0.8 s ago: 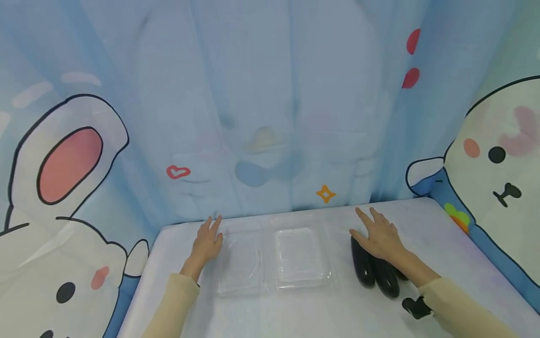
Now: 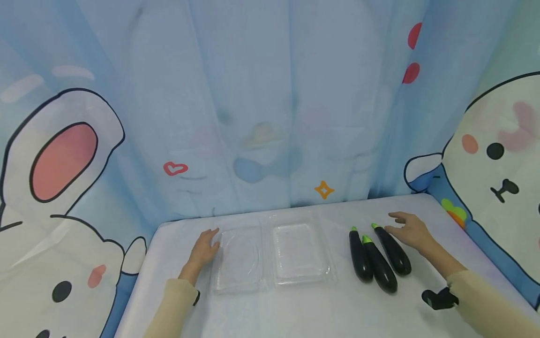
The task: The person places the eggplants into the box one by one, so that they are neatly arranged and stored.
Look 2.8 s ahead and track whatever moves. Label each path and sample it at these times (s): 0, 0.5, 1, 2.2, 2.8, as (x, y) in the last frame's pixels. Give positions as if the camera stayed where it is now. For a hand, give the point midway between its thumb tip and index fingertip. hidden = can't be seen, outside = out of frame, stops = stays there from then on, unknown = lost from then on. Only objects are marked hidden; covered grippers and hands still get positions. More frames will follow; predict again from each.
dark purple eggplant with green stem: (392, 250) (392, 250) (391, 249) (358, 224) (314, 227)
right hand: (399, 220) (401, 227) (399, 233) (370, 209) (327, 213)

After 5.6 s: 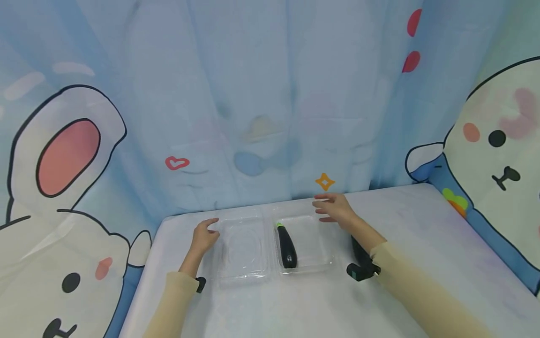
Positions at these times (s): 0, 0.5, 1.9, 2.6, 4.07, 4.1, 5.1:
dark purple eggplant with green stem: (380, 254) (380, 254) (380, 254) (380, 254) (350, 225) (347, 225) (304, 236)
right hand: (328, 199) (366, 196) (386, 226) (385, 229) (358, 202) (356, 202) (314, 213)

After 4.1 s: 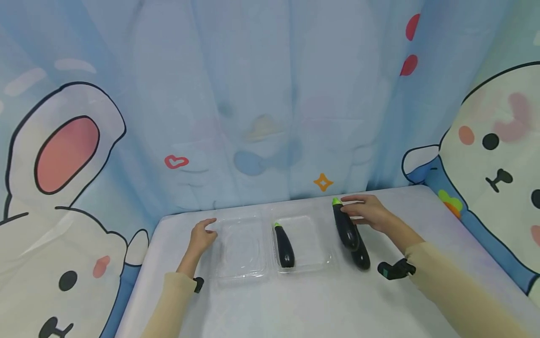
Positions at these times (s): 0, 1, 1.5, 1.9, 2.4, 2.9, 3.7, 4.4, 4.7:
dark purple eggplant with green stem: (345, 225) (302, 236) (299, 242) stops
right hand: (354, 203) (312, 214) (310, 222) (309, 226) (311, 221) (326, 206) (367, 209) (368, 220) (366, 222)

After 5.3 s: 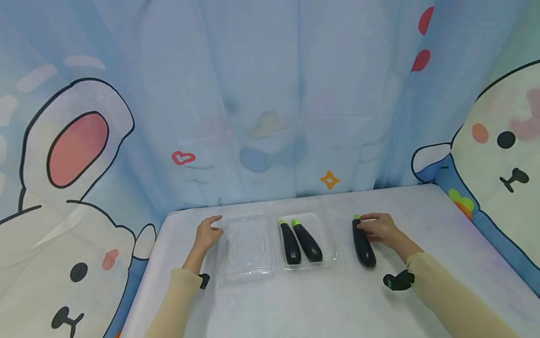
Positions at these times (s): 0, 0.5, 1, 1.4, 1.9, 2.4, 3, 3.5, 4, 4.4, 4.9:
dark purple eggplant with green stem: (363, 242) (361, 230) (358, 220) (349, 220) (334, 221) (323, 227) (317, 235) (319, 234) (318, 238) stops
right hand: (373, 221) (371, 208) (367, 197) (358, 197) (342, 198) (330, 205) (323, 214) (325, 213) (323, 217) (323, 217) (327, 211)

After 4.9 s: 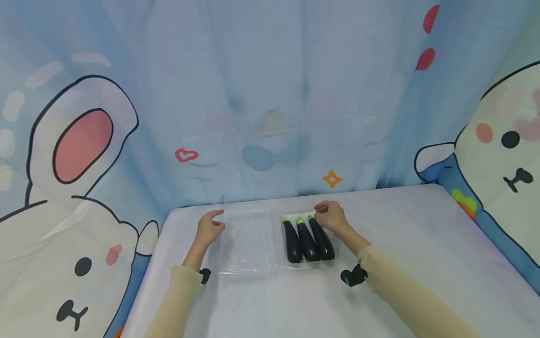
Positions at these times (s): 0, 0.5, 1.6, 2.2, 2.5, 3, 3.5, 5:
clear plastic clamshell box: (278, 239) (278, 239) (280, 238) (280, 238) (280, 238) (282, 237) (283, 236) (290, 234)
left hand: (240, 216) (240, 212) (245, 202) (248, 196) (250, 193) (253, 187) (257, 184) (272, 180)
right hand: (329, 210) (340, 207) (348, 215) stops

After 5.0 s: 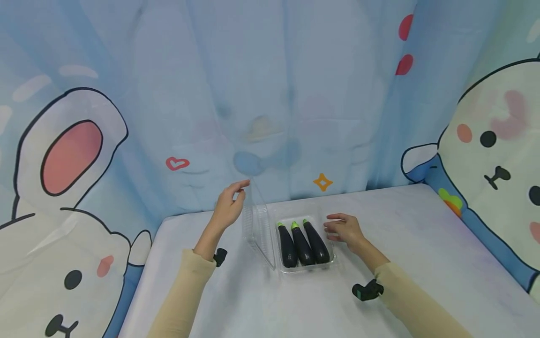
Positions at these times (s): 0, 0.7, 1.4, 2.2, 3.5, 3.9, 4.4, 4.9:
clear plastic clamshell box: (282, 238) (284, 237) (287, 237) (293, 235) (298, 235) stops
left hand: (263, 185) (269, 187) (273, 187) (284, 185) (303, 187) (302, 192) (300, 198) (299, 205)
right hand: (341, 219) (340, 219) (340, 220) (341, 219) (346, 217) (347, 217) (349, 217) (350, 212)

